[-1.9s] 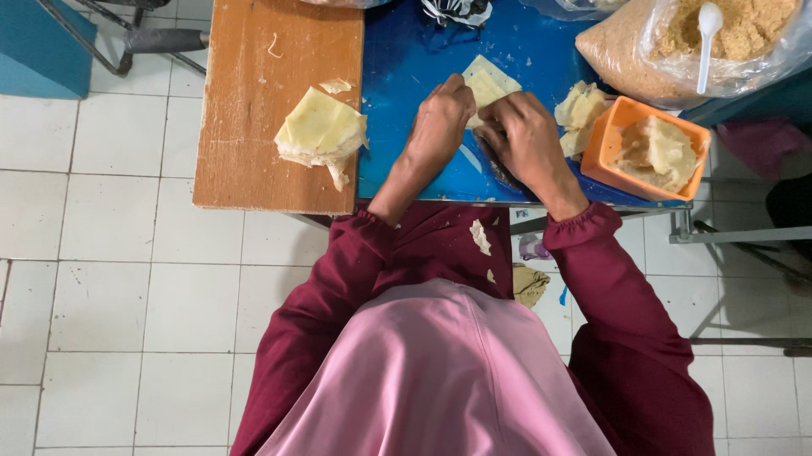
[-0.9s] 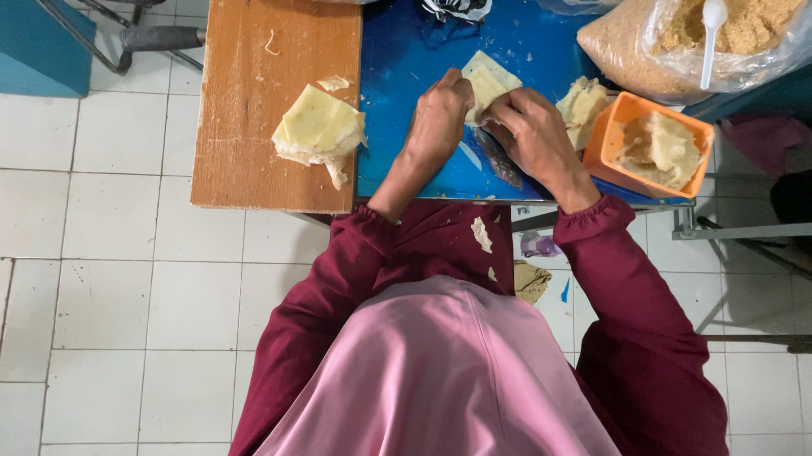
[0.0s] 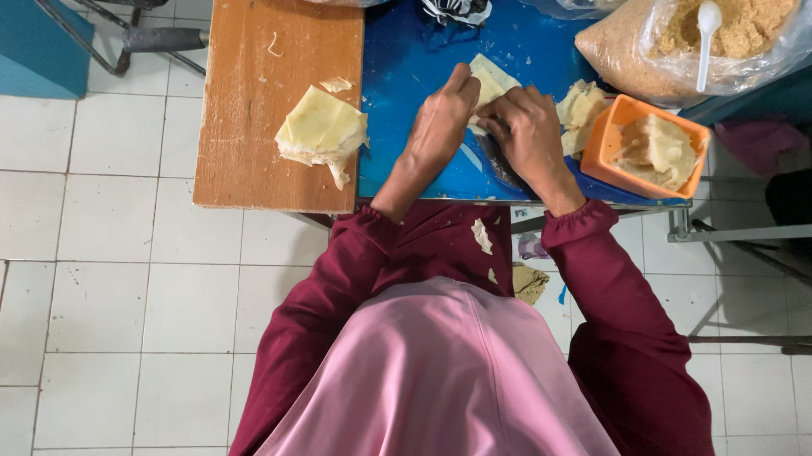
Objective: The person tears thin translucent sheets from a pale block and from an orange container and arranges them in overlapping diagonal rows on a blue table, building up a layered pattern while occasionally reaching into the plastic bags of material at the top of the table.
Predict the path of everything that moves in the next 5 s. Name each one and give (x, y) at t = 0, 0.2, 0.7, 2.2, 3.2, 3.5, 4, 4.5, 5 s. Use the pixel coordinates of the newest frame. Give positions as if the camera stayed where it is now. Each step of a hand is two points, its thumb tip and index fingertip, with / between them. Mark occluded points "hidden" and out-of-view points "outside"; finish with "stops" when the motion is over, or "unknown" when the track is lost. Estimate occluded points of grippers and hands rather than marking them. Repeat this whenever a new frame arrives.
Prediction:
thin pale pastry wrapper: hidden hidden hidden hidden hidden (483, 113) (483, 113) (491, 94) (480, 89)
left hand: (464, 101)/(465, 99) (468, 115)/(465, 108) (463, 111)/(463, 111) (471, 118)/(472, 103) (462, 118)/(455, 77) (463, 105)/(459, 76) (466, 102)/(449, 80) (466, 85)/(461, 72) (458, 102)/(450, 78)
right hand: (480, 122)/(485, 116) (481, 118)/(488, 114) (481, 123)/(484, 110) (478, 115)/(484, 105) (515, 109)/(483, 72) (519, 101)/(490, 56) (486, 85)/(497, 29) (535, 20)/(537, 24) (478, 105)/(483, 102)

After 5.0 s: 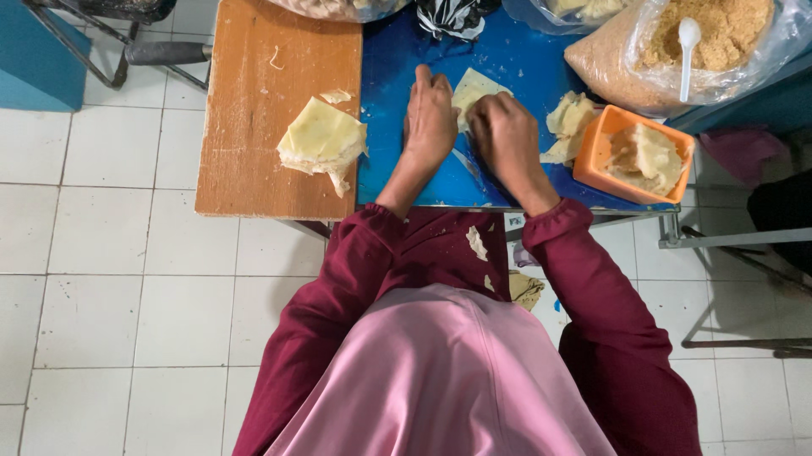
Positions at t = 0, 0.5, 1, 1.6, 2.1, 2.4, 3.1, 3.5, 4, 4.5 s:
white plastic spoon: (686, 56) (686, 56) (686, 56) (686, 56) (683, 53) (693, 69) (686, 68) (696, 64) (479, 170) (481, 182)
thin pale pastry wrapper: (475, 100) (472, 99) (484, 108) (473, 148) (463, 157) stops
torn pastry scrap: hidden hidden (533, 104) (521, 146) (510, 184) stops
left hand: (453, 113)/(445, 90) (455, 111)/(447, 95) (458, 107)/(457, 89) (448, 147)/(459, 118) (428, 153)/(454, 122) (433, 178)/(429, 132) (426, 180)/(428, 148) (421, 177)/(422, 142) (423, 166)/(423, 142) (429, 164)/(440, 141)
right hand: (473, 115)/(477, 113) (476, 115)/(481, 114) (542, 102)/(544, 105) (544, 168)/(538, 158) (679, 86)/(696, 71) (717, 98)/(716, 92) (709, 95)/(703, 74) (716, 90)/(710, 75) (507, 177)/(498, 168) (510, 189)/(509, 186)

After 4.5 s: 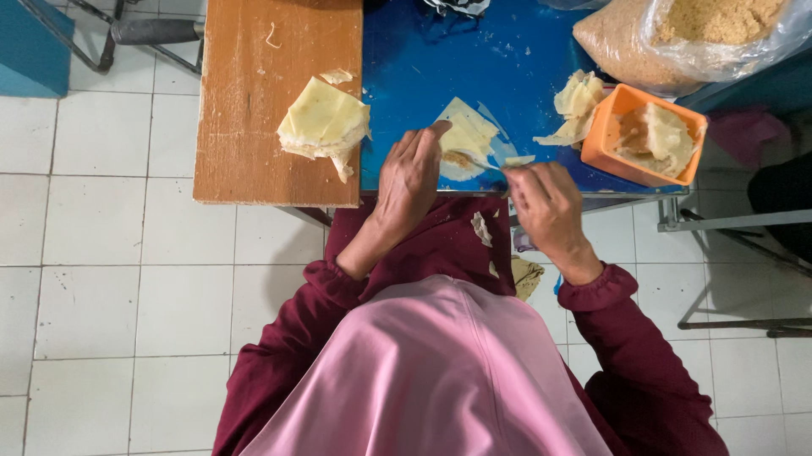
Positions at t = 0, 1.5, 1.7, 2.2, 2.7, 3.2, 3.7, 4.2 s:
white plastic spoon: (486, 166) (710, 26) stops
left hand: (432, 148)/(444, 124) (450, 187)/(453, 151) (452, 189)/(454, 154) (444, 147)/(448, 143) (449, 165)/(451, 151) (450, 153)/(449, 150) (449, 145)/(445, 146) (451, 151)/(448, 146)
right hand: (515, 172)/(514, 170) (480, 175)/(470, 162) (480, 173)/(476, 168) (471, 150)/(471, 144) (469, 160)/(464, 148) (467, 160)/(468, 147) (461, 150)/(463, 143) (463, 153)/(463, 144)

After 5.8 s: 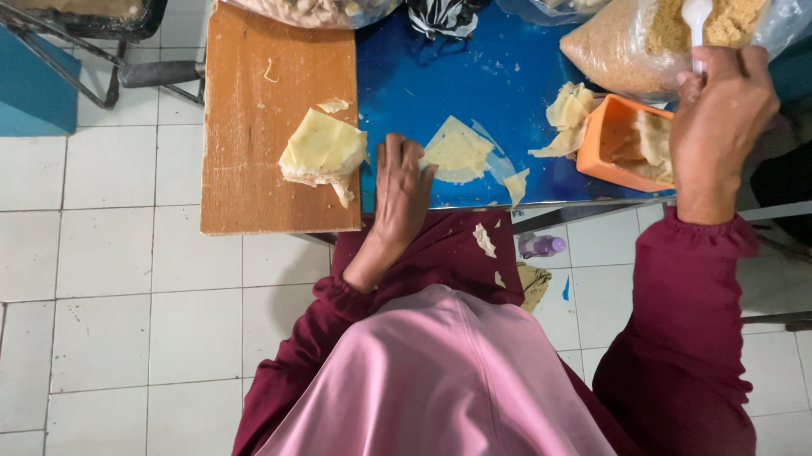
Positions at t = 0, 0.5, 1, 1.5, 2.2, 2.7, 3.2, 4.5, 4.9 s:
white plastic spoon: (697, 34) (690, 51) (692, 55) (693, 52) (477, 163) (485, 170) (717, 18) (692, 42) (692, 42)
left hand: (431, 168)/(421, 154) (426, 170)/(421, 163) (429, 167)/(426, 166) (427, 169)/(427, 150) (427, 166)/(429, 139) (433, 166)/(437, 140) (442, 177)/(442, 151) (449, 166)/(447, 163) (443, 161)/(442, 159)
right hand: (692, 86)/(701, 67) (728, 83)/(719, 73) (723, 81)/(719, 63) (724, 90)/(724, 71) (516, 176)/(507, 165) (530, 187)/(521, 178) (732, 33)/outside (466, 157)/(466, 151) (461, 170)/(460, 160)

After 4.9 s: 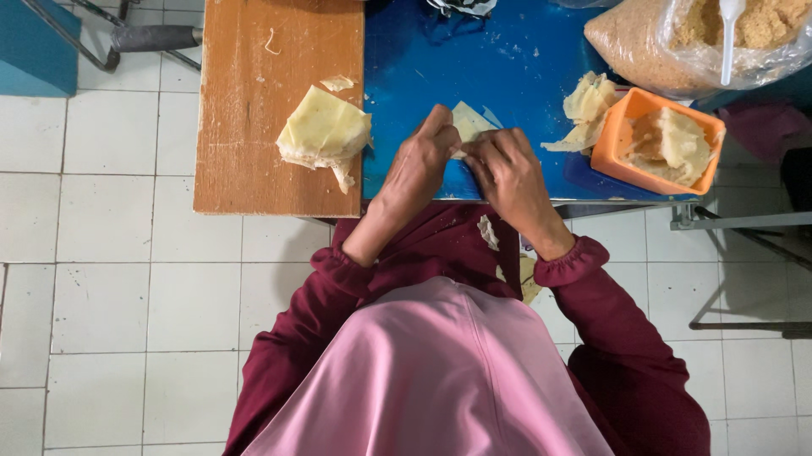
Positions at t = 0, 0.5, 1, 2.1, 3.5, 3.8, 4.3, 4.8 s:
white plastic spoon: (728, 35) (728, 35) (728, 35) (728, 35) (731, 43) (724, 46) (727, 48) (519, 142)
thin pale pastry wrapper: (467, 133) (465, 135) (463, 137) (469, 107) hidden hidden hidden hidden
left hand: (450, 148)/(450, 146) (448, 142)/(452, 138) (457, 142)/(453, 135) (445, 145)/(435, 132) (438, 151)/(433, 150) (437, 163)/(433, 146) (429, 163)/(431, 140) (428, 166)/(427, 136)
right hand: (469, 159)/(469, 148) (464, 151)/(468, 145) (467, 147)/(471, 139) (474, 113)/(469, 73) (753, 94)/(750, 73) (744, 94)/(740, 77) (757, 87)/(757, 72) (560, 165)/(549, 154)

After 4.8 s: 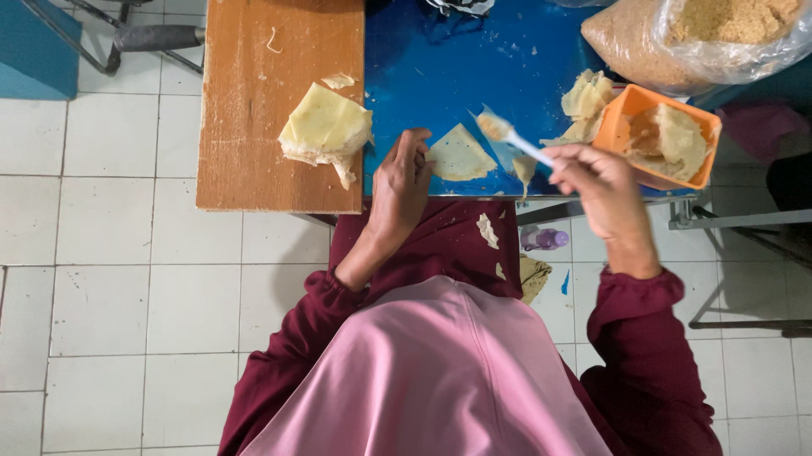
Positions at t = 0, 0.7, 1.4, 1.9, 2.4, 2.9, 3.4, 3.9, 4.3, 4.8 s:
white plastic spoon: (518, 141) (506, 163) (734, 39) stops
thin pale pastry wrapper: (459, 156) (463, 156) (464, 150) (461, 152) (460, 147) (458, 146) (458, 142) (457, 134) (452, 120) hidden
left hand: (428, 164)/(427, 135) (448, 165)/(445, 135) (453, 172)/(451, 147) (452, 177)/(454, 157) (447, 157)/(452, 155) (452, 156)/(449, 155) (450, 141)/(446, 144) (439, 141)/(447, 127) (329, 137)/(318, 107) (306, 133)/(298, 124)
right hand: (559, 163)/(548, 152) (554, 179)/(548, 173) (609, 121)/(604, 125) (465, 182)/(478, 151) (471, 161)/(475, 152) (463, 164)/(465, 153) (463, 157)/(468, 148) (483, 163)/(466, 134) (469, 136)/(458, 103) (348, 114)/(339, 78)

